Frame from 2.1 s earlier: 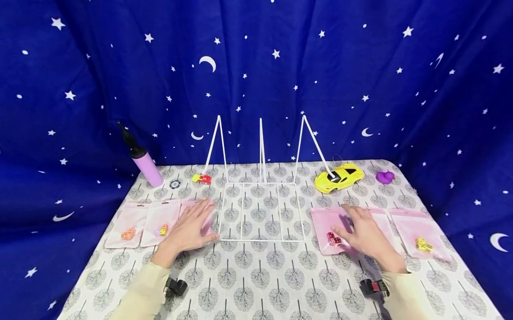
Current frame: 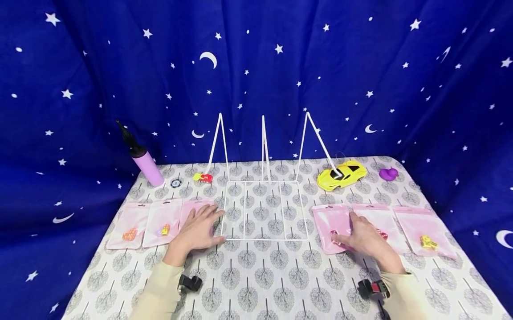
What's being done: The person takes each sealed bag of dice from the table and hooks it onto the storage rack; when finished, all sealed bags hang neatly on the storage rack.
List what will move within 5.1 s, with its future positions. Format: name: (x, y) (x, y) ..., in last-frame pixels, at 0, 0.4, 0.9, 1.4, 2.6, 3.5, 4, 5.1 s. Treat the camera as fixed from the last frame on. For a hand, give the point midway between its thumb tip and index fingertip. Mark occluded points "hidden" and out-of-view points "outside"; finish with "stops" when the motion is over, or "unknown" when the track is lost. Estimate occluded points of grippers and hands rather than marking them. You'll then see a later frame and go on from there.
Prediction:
pink bag of red dice: (332, 228) (337, 224) (339, 213) (341, 210) (346, 215) (340, 204) (333, 193) (322, 170)
right hand: (351, 224) (353, 218) (352, 216) (353, 215) (360, 220) (354, 207) (346, 197) (334, 174)

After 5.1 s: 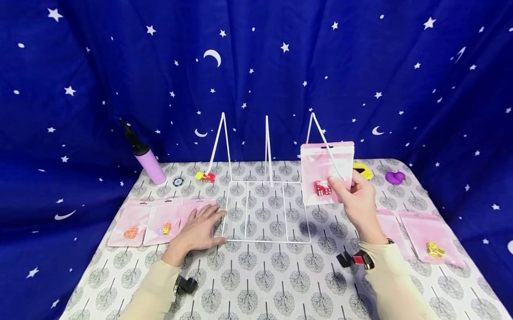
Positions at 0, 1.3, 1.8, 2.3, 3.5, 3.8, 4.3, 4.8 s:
pink bag of red dice: (326, 173) (319, 156) (317, 149) (315, 145) (314, 139) stops
right hand: (339, 177) (333, 162) (329, 156) (327, 151) (324, 169) (329, 178) (351, 194) (377, 206)

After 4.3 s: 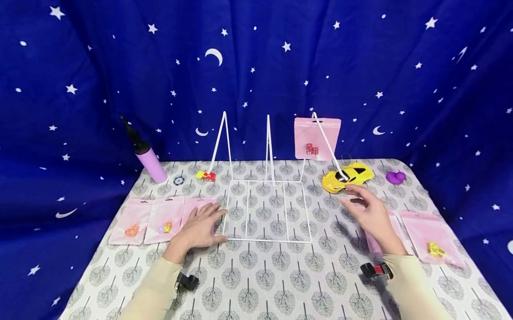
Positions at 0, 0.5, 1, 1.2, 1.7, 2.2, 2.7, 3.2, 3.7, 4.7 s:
pink bag of red dice: (385, 235) (385, 235) (385, 235) (385, 235) (385, 235) (385, 235) (383, 230) (382, 228) (383, 227) (379, 223)
right hand: (352, 193) (378, 206) (391, 217) (394, 221) (397, 224) (398, 225) (399, 228) (401, 228) (399, 230) (395, 226)

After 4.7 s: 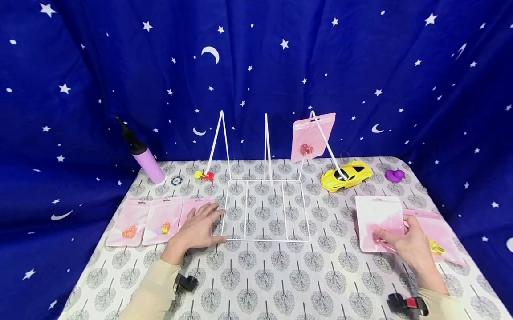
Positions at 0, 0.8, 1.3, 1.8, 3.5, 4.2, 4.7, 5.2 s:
pink bag of red dice: (380, 224) (375, 220) (370, 218) (361, 216) (353, 223) (352, 211) (347, 207) (343, 204)
right hand: (395, 225) (390, 221) (387, 220) (376, 218) (372, 230) (369, 217) (364, 213) (358, 209)

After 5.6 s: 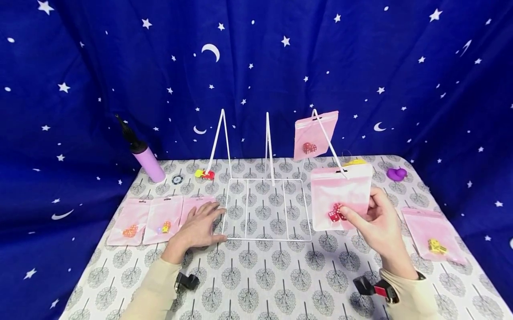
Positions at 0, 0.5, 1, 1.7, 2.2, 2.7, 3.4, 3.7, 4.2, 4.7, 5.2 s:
pink bag of red dice: (341, 197) (336, 186) (332, 179) (326, 168) (322, 159) (320, 153) (318, 148) (318, 148) (319, 147) (319, 147) (316, 143)
right hand: (356, 201) (350, 191) (344, 182) (338, 171) (335, 163) (333, 156) (331, 150) (330, 151) (331, 156) (334, 166) (344, 171)

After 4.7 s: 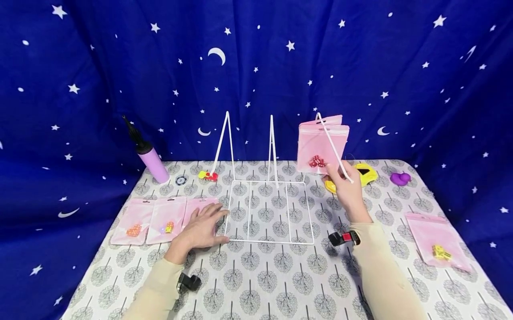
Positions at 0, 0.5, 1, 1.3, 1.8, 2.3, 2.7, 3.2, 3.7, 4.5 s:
right hand: (337, 169) (347, 174) (376, 183) (392, 189) (416, 197) (429, 206) (437, 214) (444, 222) (451, 232) (455, 237)

